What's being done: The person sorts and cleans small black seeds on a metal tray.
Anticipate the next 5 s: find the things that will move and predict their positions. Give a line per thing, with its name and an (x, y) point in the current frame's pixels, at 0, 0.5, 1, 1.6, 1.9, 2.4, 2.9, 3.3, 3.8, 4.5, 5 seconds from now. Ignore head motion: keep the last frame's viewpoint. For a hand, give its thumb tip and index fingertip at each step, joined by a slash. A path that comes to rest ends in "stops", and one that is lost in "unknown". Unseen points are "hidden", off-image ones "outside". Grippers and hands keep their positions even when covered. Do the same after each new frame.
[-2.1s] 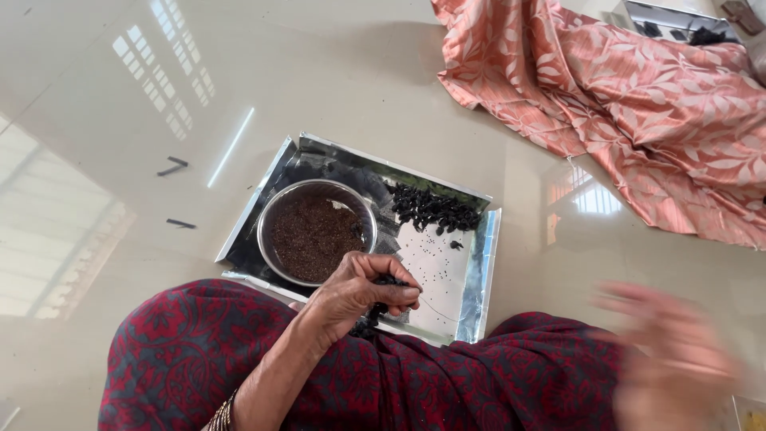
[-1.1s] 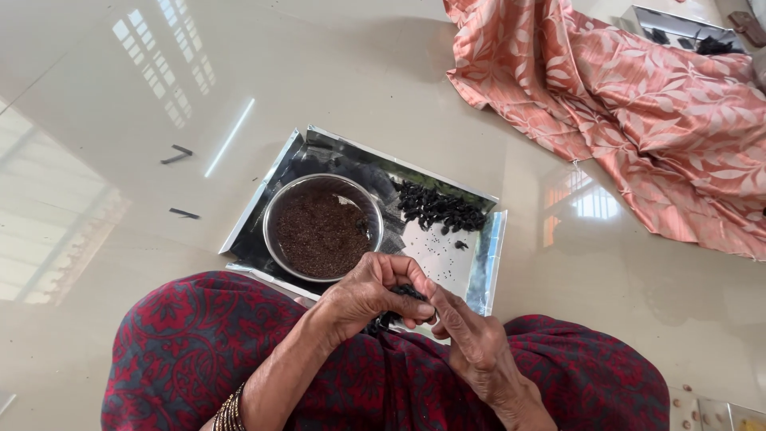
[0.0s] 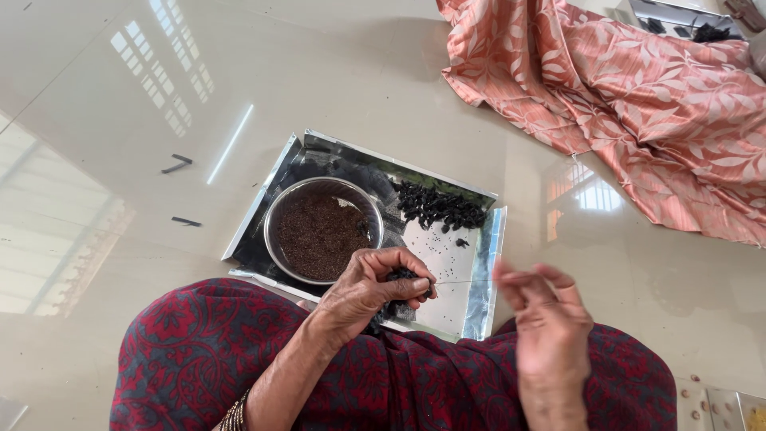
string of tied black seed bundles: (391, 302) (420, 309) (410, 306) (394, 308) (386, 302) (390, 299) (401, 296) (398, 298) (397, 300) (391, 300) (397, 279)
small black seed bundle: (462, 243) (462, 243) (462, 243) (462, 243) (462, 243) (460, 245) (449, 270) (440, 277) (434, 278) (421, 289) (428, 286)
left hand: (424, 285)/(426, 281) (449, 314)/(448, 313) (445, 327)/(444, 326) (423, 293)/(424, 296) (418, 282)/(423, 283) (433, 276)/(427, 280) (437, 286)/(432, 277) (436, 283)/(436, 275) (431, 279)/(432, 278) stops
right hand: (533, 283)/(532, 270) (549, 310)/(543, 312) (521, 295)/(508, 299) (693, 302)/(675, 295) (532, 243)/(514, 243) (462, 254)/(457, 247) (463, 275)/(455, 263) (459, 281)/(452, 273) (444, 290)/(445, 278) (424, 296)/(430, 275) (446, 287)/(441, 283)

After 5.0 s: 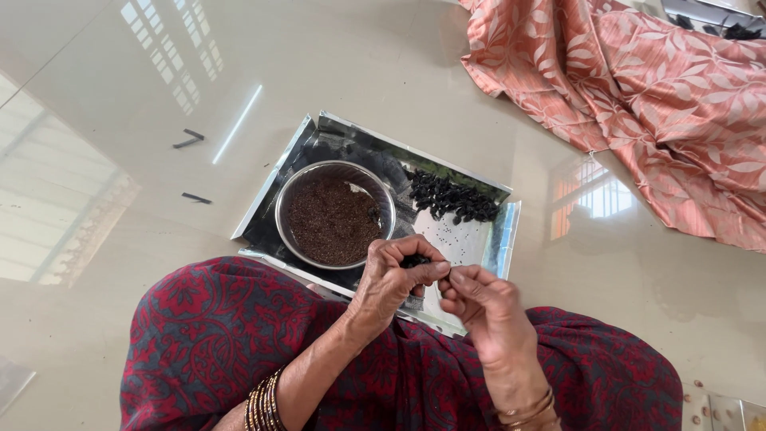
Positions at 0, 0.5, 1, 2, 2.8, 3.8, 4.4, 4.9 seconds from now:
small black seed bundle: (446, 274) (451, 273) (438, 270) (428, 275) (421, 274) (422, 287) (426, 287) (429, 279)
thin thread: hidden hidden hidden hidden (442, 288) (455, 271) stops
right hand: (460, 277)/(454, 273) (459, 276)/(455, 270) (443, 276)/(451, 264) (469, 262)/(461, 252) (460, 309)/(451, 300) (489, 273)/(477, 274) (481, 261)/(470, 262) (484, 273)/(472, 272)

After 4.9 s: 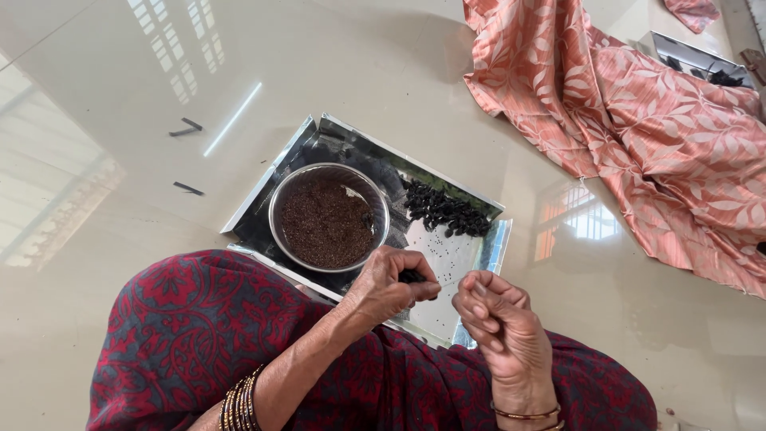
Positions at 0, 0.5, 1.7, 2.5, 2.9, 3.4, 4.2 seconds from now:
string of tied black seed bundles: (409, 278) (422, 300) (414, 296) (409, 302) (401, 312) (402, 311) (405, 299)
small black seed bundle: (432, 296) (447, 324) hidden hidden hidden hidden hidden
thin thread: (452, 285) (458, 301) hidden hidden hidden hidden hidden
left hand: (439, 290)/(434, 292) (453, 321)/(449, 318) (446, 302)/(444, 306) (440, 313)/(434, 297) (433, 324)/(440, 312) (436, 306)/(441, 299) (440, 295)/(439, 292)
right hand: (481, 292)/(469, 291) (467, 294)/(463, 293) (510, 299)/(499, 270) (464, 327)/(445, 293) (470, 342)/(439, 300) (475, 346)/(453, 315) (644, 350)/(639, 333)

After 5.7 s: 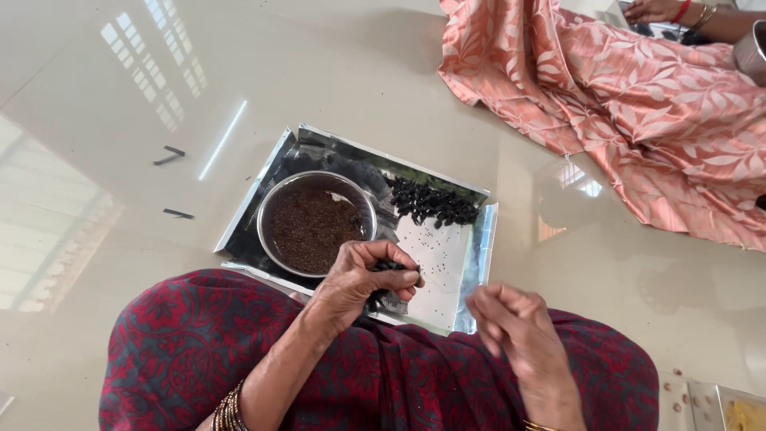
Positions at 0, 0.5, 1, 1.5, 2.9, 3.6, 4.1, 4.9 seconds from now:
string of tied black seed bundles: (379, 287) (390, 299) (394, 307) (397, 303) (389, 303) (396, 305) (399, 287) (399, 298)
small black seed bundle: hidden hidden hidden hidden hidden hidden (449, 226) (455, 276)
left hand: (415, 278)/(413, 272) (423, 291)/(422, 283) (425, 302)/(431, 291) (423, 286)/(425, 283) (425, 292)/(426, 292) (431, 294)/(430, 295) (433, 290)/(427, 289) (436, 291)/(430, 285)
right hand: (492, 289)/(480, 294) (450, 289)/(439, 253) (462, 309)/(421, 272) (464, 325)/(439, 301) (489, 280)/(471, 281) (492, 284)/(476, 290) (449, 233)/(447, 227) (467, 284)/(465, 272)

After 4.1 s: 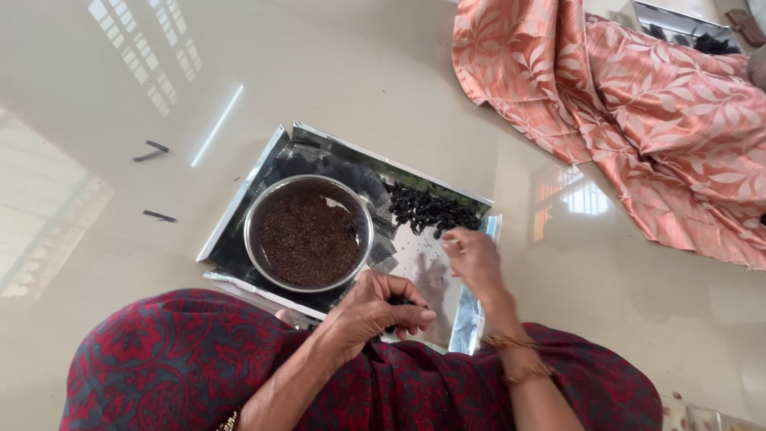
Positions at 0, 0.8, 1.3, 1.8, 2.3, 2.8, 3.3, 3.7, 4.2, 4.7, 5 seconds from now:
string of tied black seed bundles: (394, 311) (394, 325) (392, 327) (395, 325) (392, 326) (382, 324) (376, 320) (368, 324) (357, 317) (301, 297) (324, 304)
small black seed bundle: (448, 238) (454, 301) (442, 307) (436, 317) (436, 318) (424, 317) (417, 311) (411, 319) (399, 317) hidden hidden
left hand: (430, 316)/(423, 315) (434, 319)/(427, 312) (432, 315)/(432, 307) (436, 312)/(435, 311) (433, 314)/(431, 310) (426, 310)/(420, 312) (419, 303)/(413, 307) (413, 309)/(405, 311) (402, 303)/(395, 303) (347, 277)/(340, 277) (365, 289)/(362, 285)
right hand: (447, 246)/(445, 239) (467, 310)/(464, 296) (455, 316)/(453, 301) (443, 321)/(445, 309) (448, 319)/(445, 308) (432, 317)/(434, 315) (454, 328)/(443, 331) (425, 318)/(415, 276) (468, 301)/(455, 297) (391, 308)/(381, 317) (404, 338)/(390, 331)

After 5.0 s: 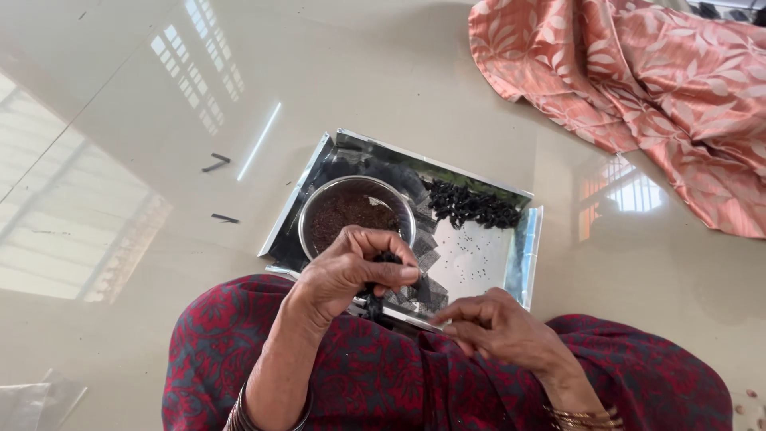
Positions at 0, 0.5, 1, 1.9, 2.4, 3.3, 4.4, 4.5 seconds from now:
string of tied black seed bundles: (376, 285) (397, 285) (414, 296) (421, 306) (423, 315) (435, 318) (439, 309) (441, 314)
small black seed bundle: hidden hidden (456, 286) (456, 299) (462, 307) (472, 310) (482, 310) (484, 321)
left hand: (413, 271)/(409, 268) (431, 264)/(426, 264) (451, 281)/(447, 282) (456, 301)/(449, 296) (458, 305)/(457, 297) (460, 303)/(465, 298) (469, 310)/(473, 299) (472, 315)/(476, 305)
right hand: (449, 321)/(435, 316) (514, 298)/(500, 306) (468, 335)/(453, 340) (553, 323)/(540, 327) (480, 323)/(462, 284) (509, 352)/(486, 323) (474, 336)/(501, 298) (479, 334)/(510, 291)

